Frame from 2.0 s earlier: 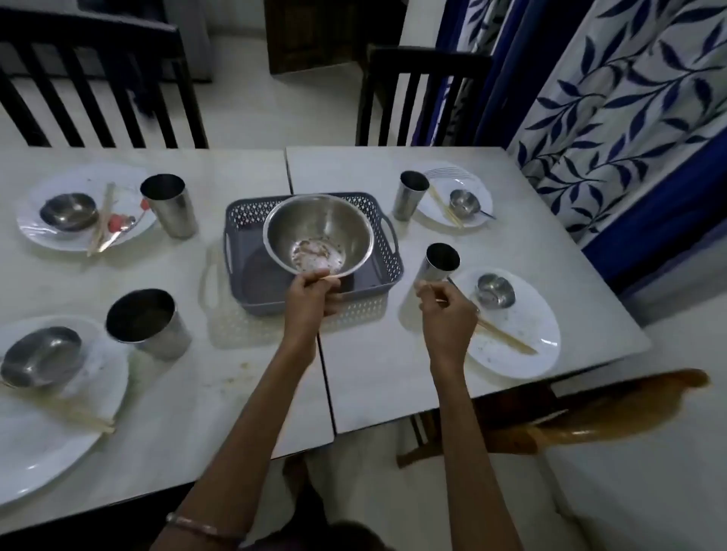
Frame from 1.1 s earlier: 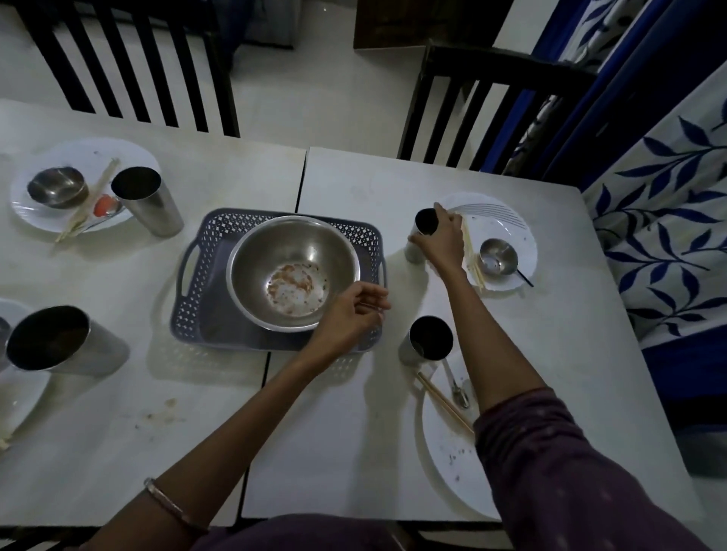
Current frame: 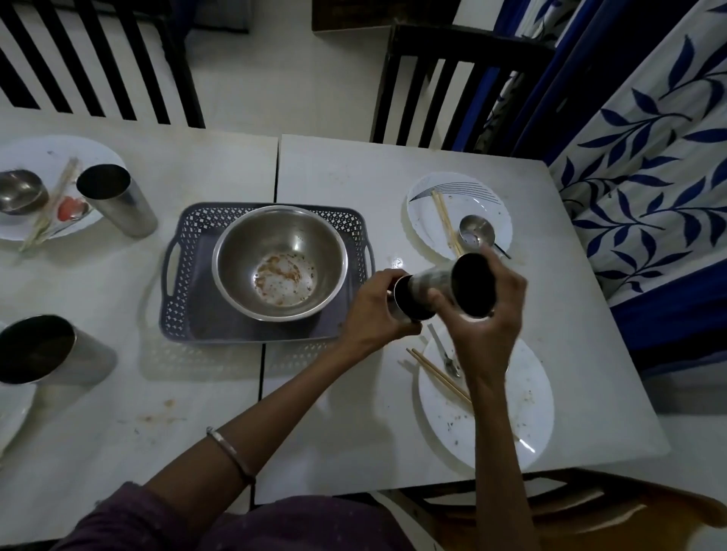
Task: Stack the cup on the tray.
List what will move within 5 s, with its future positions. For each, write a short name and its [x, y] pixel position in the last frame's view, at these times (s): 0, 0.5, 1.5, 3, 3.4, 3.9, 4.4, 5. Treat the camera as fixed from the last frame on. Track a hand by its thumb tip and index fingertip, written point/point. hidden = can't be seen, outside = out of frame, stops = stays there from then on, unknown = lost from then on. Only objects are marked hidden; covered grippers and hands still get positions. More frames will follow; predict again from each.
steel cup: [457, 286] [376, 259] [176, 271] hidden hidden hidden hidden hidden
steel cup: [404, 299] [345, 271] [180, 288] hidden hidden hidden hidden hidden
steel cup: [117, 200] [117, 200] [117, 200] [39, 268] [129, 236] hidden hidden hidden
steel cup: [55, 351] [55, 351] [55, 351] [34, 317] [98, 270] [181, 286] [257, 307] [249, 307]
left hand: [421, 325]/[407, 281] [367, 295]/[347, 243] [214, 298]/[168, 248] [82, 319]/outside [148, 265]/[86, 226] [204, 248]/[175, 245] [265, 266]/[256, 265] [266, 270]/[259, 267]
right hand: [430, 293]/[486, 250] [347, 280]/[384, 220] [159, 305]/[174, 242] outside [67, 254]/[95, 210] [135, 228]/[165, 248] [211, 260]/[246, 279] [224, 250]/[257, 273]

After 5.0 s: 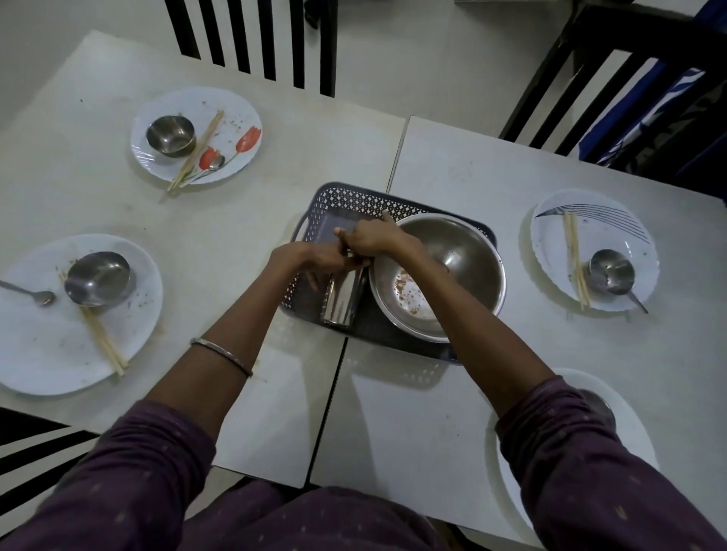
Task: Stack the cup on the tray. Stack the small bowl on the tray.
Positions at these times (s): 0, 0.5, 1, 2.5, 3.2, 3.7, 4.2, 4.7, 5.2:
small steel bowl: [598, 409] [598, 409] [578, 409] [265, 105] [143, 115] [60, 182] [86, 288] [373, 229] [423, 287]
left hand: [370, 262]/[360, 254] [433, 242]/[428, 222] [559, 316]/[568, 314] [216, 179]/[216, 164] [50, 270]/[47, 263] [31, 294]/[27, 278] [50, 308]/[58, 288] [284, 249]/[300, 238] [370, 275]/[388, 274]
right hand: [334, 231]/[358, 261] [493, 278]/[494, 270] [562, 416]/[576, 381] [247, 140]/[254, 88] [139, 135]/[151, 101] [65, 225]/[59, 179] [105, 317]/[77, 266] [355, 262]/[388, 210] [459, 274]/[476, 264]

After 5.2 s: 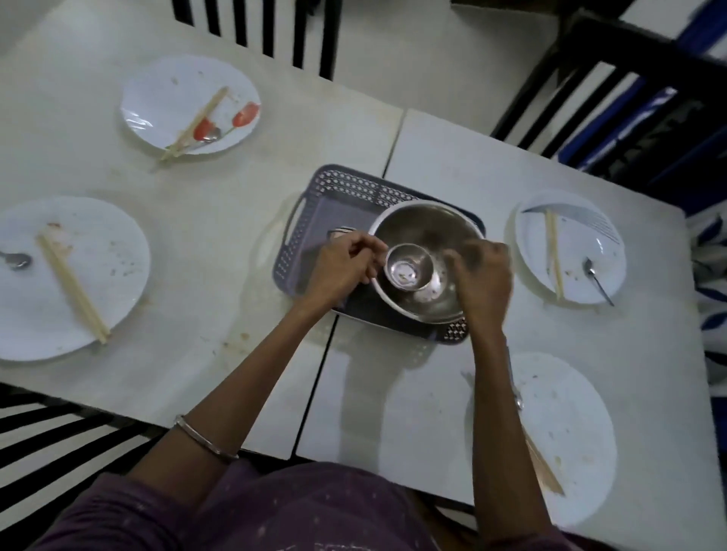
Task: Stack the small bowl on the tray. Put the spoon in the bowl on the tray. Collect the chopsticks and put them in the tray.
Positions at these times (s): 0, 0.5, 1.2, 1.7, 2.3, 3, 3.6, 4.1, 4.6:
steel spoon: [515, 389] [541, 353] hidden hidden hidden hidden hidden hidden hidden
steel spoon: [596, 279] [596, 279] [599, 228] hidden hidden hidden hidden hidden hidden
steel spoon: [202, 141] [202, 141] [202, 141] [202, 141] [189, 146] [299, 166] hidden hidden hidden
steel spoon: [11, 259] [11, 259] [11, 259] [11, 259] [11, 259] [190, 209] hidden hidden hidden
pair of wooden chopsticks: [538, 460] [538, 460] [538, 460] [538, 460] [538, 460] [538, 460] [538, 460] [538, 460] [523, 410]
left hand: [365, 252]/[384, 251] [497, 274]/[518, 278] [481, 201]/[491, 198] [135, 172]/[138, 164] outside [150, 159]/[155, 162] [444, 233]/[441, 222] [429, 211]/[431, 210] [538, 290]/[530, 274]
right hand: [448, 257]/[465, 248] [549, 326]/[546, 331] [592, 249]/[591, 261] [254, 160]/[254, 186] [201, 151]/[193, 138] [292, 146]/[285, 158] [443, 239]/[430, 235] [472, 242]/[462, 234] [488, 364]/[490, 366]

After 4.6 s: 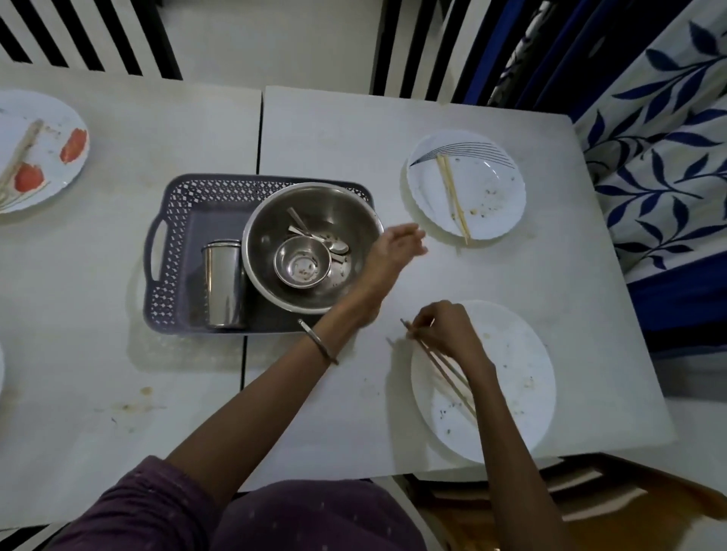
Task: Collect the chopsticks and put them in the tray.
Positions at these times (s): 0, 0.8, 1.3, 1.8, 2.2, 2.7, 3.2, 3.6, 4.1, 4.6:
pair of wooden chopsticks: [443, 370] [290, 147] hidden hidden hidden hidden hidden hidden hidden hidden
pair of wooden chopsticks: [453, 198] [292, 189] outside outside outside [56, 200] [153, 149] [162, 180] [185, 215] [165, 220]
left hand: [424, 248]/[417, 232] [290, 134]/[304, 165] outside outside outside outside/[29, 194] [107, 85]/[115, 154] [142, 143]/[165, 186] [188, 193]/[162, 237] [136, 155]/[126, 217]
right hand: [409, 332]/[413, 333] [345, 202]/[338, 192] outside outside outside [67, 238]/[47, 233] [234, 223]/[181, 223] [241, 238]/[199, 226] [237, 244]/[214, 246] [194, 261]/[180, 276]

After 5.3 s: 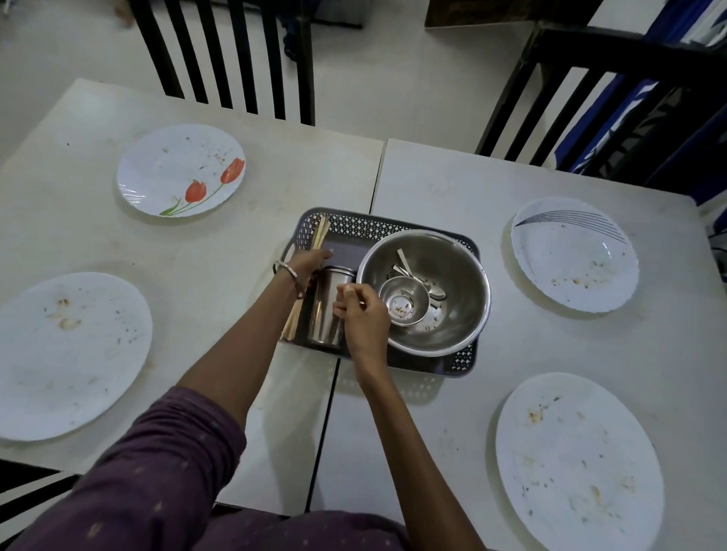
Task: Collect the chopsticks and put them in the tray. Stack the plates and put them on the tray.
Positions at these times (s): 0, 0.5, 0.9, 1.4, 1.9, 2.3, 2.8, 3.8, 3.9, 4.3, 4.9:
pair of wooden chopsticks: [306, 278] [317, 284] [318, 287] [308, 292] stops
plain white plate: [579, 466] [579, 466] [579, 466] [579, 466] [596, 433] [593, 258] [581, 246] [580, 232] [576, 195] [330, 146] [180, 167]
white plate with dark stripes: [575, 255] [575, 255] [575, 255] [575, 255] [575, 255] [575, 255] [575, 255] [576, 238] [574, 196] [331, 152] [185, 172]
left hand: [333, 255]/[327, 264] [315, 257]/[313, 256] [319, 253]/[320, 250] [524, 400]/[526, 385] [523, 378]/[520, 366] [521, 224]/[514, 219] [525, 218]/[518, 211] [517, 201]/[505, 198] [505, 175]/[495, 170] [263, 151]/[253, 143] [127, 180]/[114, 181]
right hand: [348, 287]/[337, 289] [362, 287]/[355, 288] [380, 288]/[372, 288] [602, 394]/[606, 385] [665, 472]/[677, 460] [647, 306]/[657, 301] [629, 286]/[633, 276] [640, 264]/[651, 248] [640, 231]/[653, 213] [402, 154]/[400, 135] [249, 162]/[249, 157]

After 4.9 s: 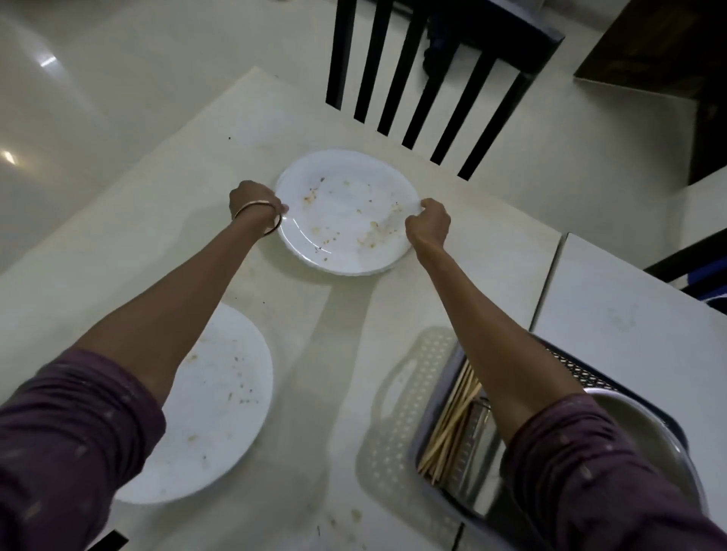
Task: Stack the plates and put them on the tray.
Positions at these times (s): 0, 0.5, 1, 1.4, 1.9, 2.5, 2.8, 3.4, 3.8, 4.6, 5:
steel cup: [477, 457] [477, 457] [477, 457] [477, 457] [477, 457] [477, 457] [477, 457] [477, 457] [477, 457] [470, 463] [474, 524]
pair of wooden chopsticks: [450, 420] [450, 420] [450, 420] [450, 420] [450, 420] [450, 420] [450, 420] [450, 420] [450, 420] [461, 412] [456, 460]
plain white plate: [348, 211] [334, 201] [195, 357] [159, 398] [162, 403] [391, 463] outside [681, 545] [670, 532] [653, 524] outside
white plate with dark stripes: [348, 216] [336, 207] [198, 361] [162, 400] [165, 404] [377, 435] [618, 529] [633, 509] [622, 499] [612, 497] outside
white plate with red tulips: [332, 201] [342, 211] [217, 348] hidden hidden hidden hidden hidden hidden hidden hidden
plain white plate: [193, 407] [193, 407] [193, 407] [193, 407] [124, 452] hidden hidden hidden hidden hidden hidden
grey perforated plastic tray: [545, 449] [545, 449] [545, 449] [545, 449] [545, 449] [545, 449] [545, 449] [545, 449] [545, 449] [545, 459] [555, 513]
left hand: [286, 206]/[269, 200] [274, 202]/[261, 191] [104, 378]/[94, 360] [65, 426]/[54, 411] [79, 428]/[60, 408] [280, 398]/[278, 340] [494, 447]/[494, 385] [539, 441]/[531, 391] [542, 400]/[478, 339] [538, 436]/[474, 414] [545, 505]/[476, 474]
right hand: [418, 224]/[417, 215] [406, 216]/[408, 205] [293, 344]/[293, 321] [266, 377]/[262, 351] [271, 384]/[264, 360] [518, 459]/[522, 417] outside outside [722, 536]/[695, 506] [668, 506]/[658, 483] [686, 543]/[678, 508]

